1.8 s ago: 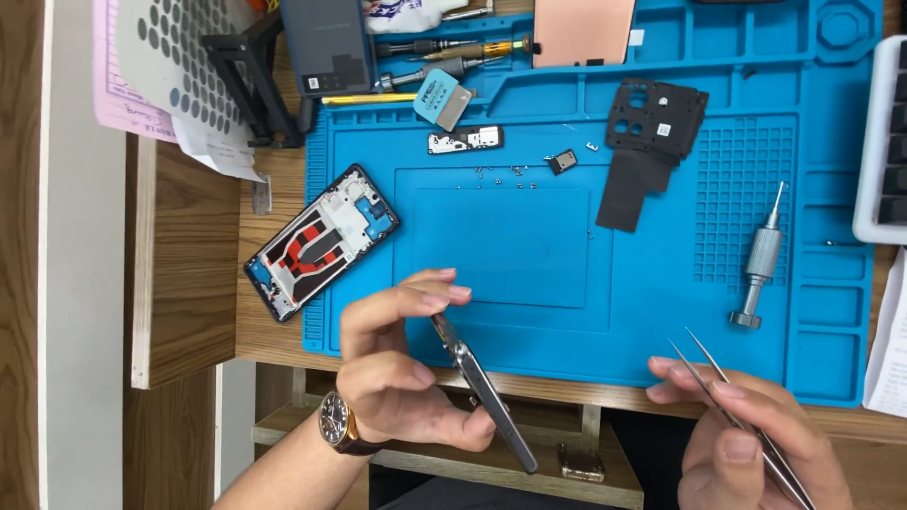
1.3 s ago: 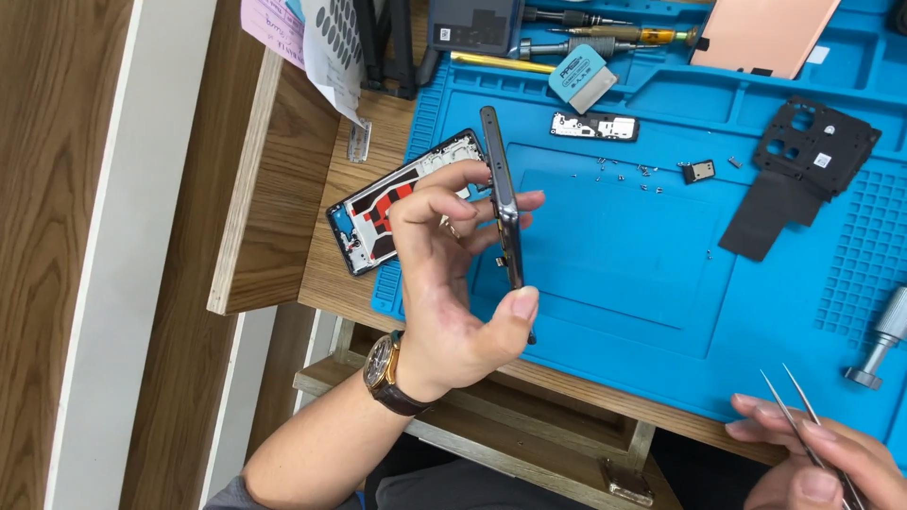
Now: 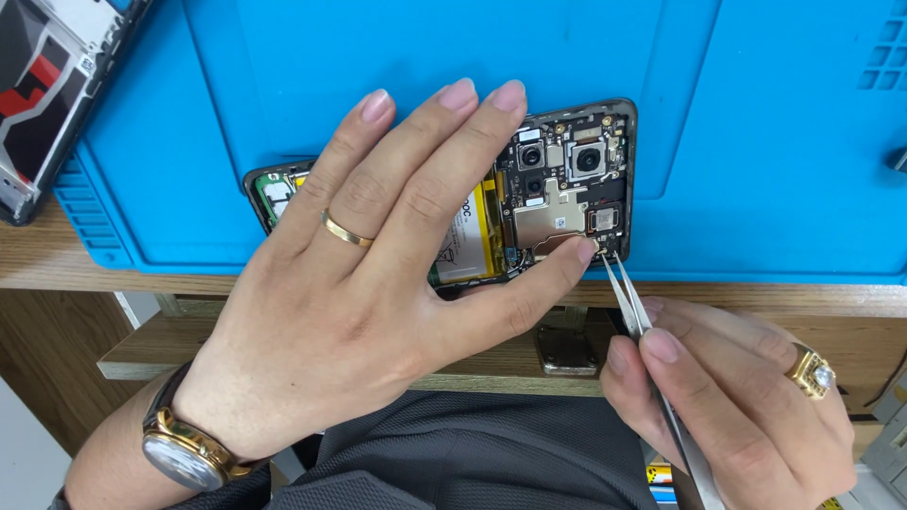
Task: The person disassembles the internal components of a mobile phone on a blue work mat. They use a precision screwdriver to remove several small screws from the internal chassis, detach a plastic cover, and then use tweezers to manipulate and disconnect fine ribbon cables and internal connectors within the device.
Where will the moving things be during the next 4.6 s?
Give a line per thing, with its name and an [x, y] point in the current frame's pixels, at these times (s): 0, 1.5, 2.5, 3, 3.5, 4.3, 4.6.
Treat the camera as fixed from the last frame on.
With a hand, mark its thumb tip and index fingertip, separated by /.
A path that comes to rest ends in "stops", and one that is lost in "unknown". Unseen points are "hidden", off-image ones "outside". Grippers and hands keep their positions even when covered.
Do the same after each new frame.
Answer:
opened smartphone with yellow-edged battery: [442, 213] [434, 217] [417, 216] [443, 196] [457, 195] [457, 222] [453, 221]
metal tweezers: [660, 380] [638, 382] [604, 380] [627, 368] [713, 349] [653, 370] [650, 367]
left hand: [538, 240]/[597, 220] [509, 237]/[524, 221] [499, 245]/[518, 221] [490, 221]/[502, 191] [463, 201]/[463, 162] [492, 199]/[491, 149] [485, 211]/[480, 156]
right hand: [613, 342]/[650, 340] [601, 376]/[618, 330] [567, 352]/[579, 349] [599, 388]/[604, 337] [687, 376]/[675, 342] [697, 422]/[635, 372] [701, 427]/[641, 369]

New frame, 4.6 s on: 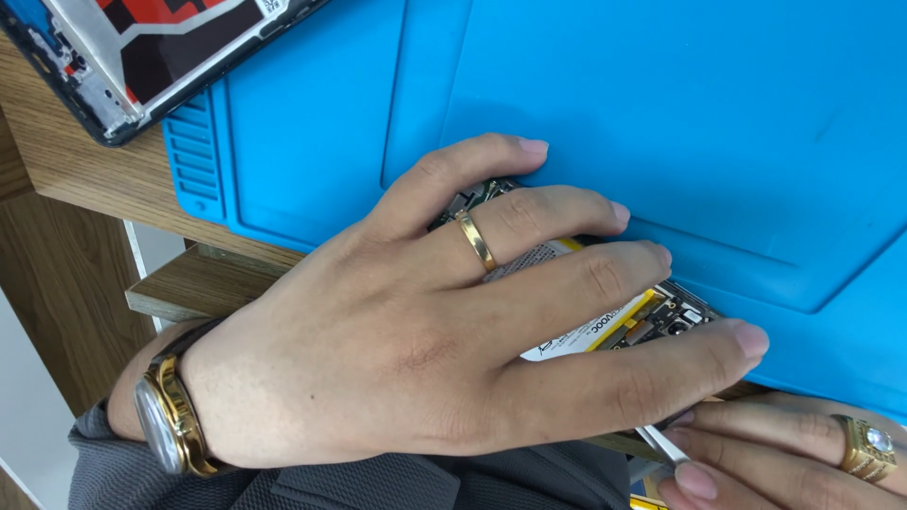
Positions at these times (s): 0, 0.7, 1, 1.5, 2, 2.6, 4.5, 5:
opened smartphone with yellow-edged battery: [574, 307] [580, 334] [572, 344] [578, 344] [582, 317] [581, 294] [578, 309] [584, 306]
metal tweezers: [676, 459] [668, 480] [670, 492] [682, 497] [779, 488] [727, 472] hidden hidden
left hand: [598, 298]/[642, 269] [595, 312]/[639, 286] [589, 319]/[629, 288] [596, 330]/[637, 298] [616, 337]/[676, 308] [643, 344]/[714, 319] [626, 404]/[646, 372] [613, 421]/[617, 389]
right hand: outside/[671, 462] outside/[658, 477] outside/[675, 506] outside [805, 466]/[747, 446] [742, 457]/[725, 390] unknown

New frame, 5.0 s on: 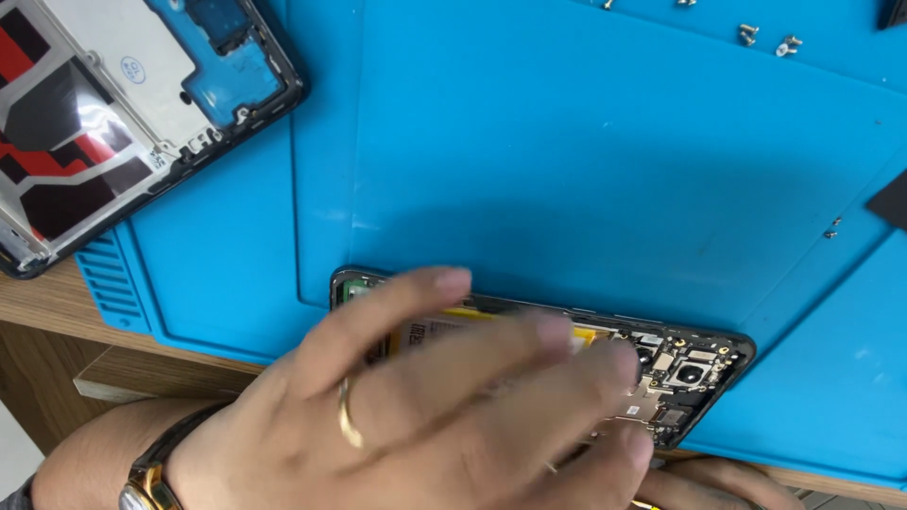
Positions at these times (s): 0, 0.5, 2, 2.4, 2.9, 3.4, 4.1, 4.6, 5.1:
opened smartphone with yellow-edged battery: [531, 368] [537, 357] [523, 354] [533, 388] [636, 458] [577, 424] [569, 416] [572, 411] [574, 408]
metal tweezers: hidden [660, 496] [619, 497] outside outside outside outside outside outside
left hand: [561, 487]/[565, 451] outside/[545, 462] outside/[513, 485] outside/[565, 487] outside [584, 442]/[618, 455] outside outside outside

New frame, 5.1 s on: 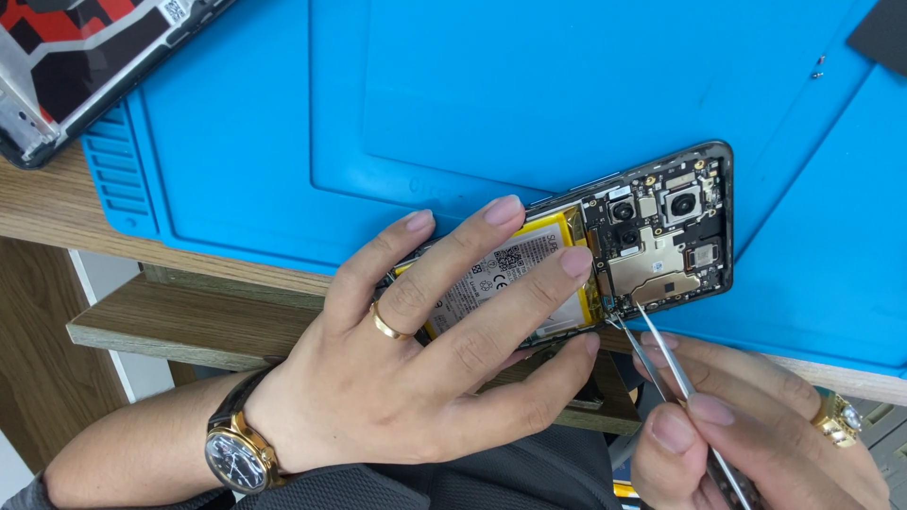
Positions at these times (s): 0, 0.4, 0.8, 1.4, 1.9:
metal tweezers: [692, 415] [692, 418] [685, 422] [677, 429] [676, 431]
left hand: [582, 366]/[593, 348] [588, 372]/[593, 353] [607, 341]/[627, 289] [578, 354]/[602, 302] [581, 361]/[614, 309]
right hand: [671, 424]/[682, 371] [658, 427]/[677, 371] [653, 434]/[683, 379] [640, 445]/[677, 395] [637, 441]/[673, 400]

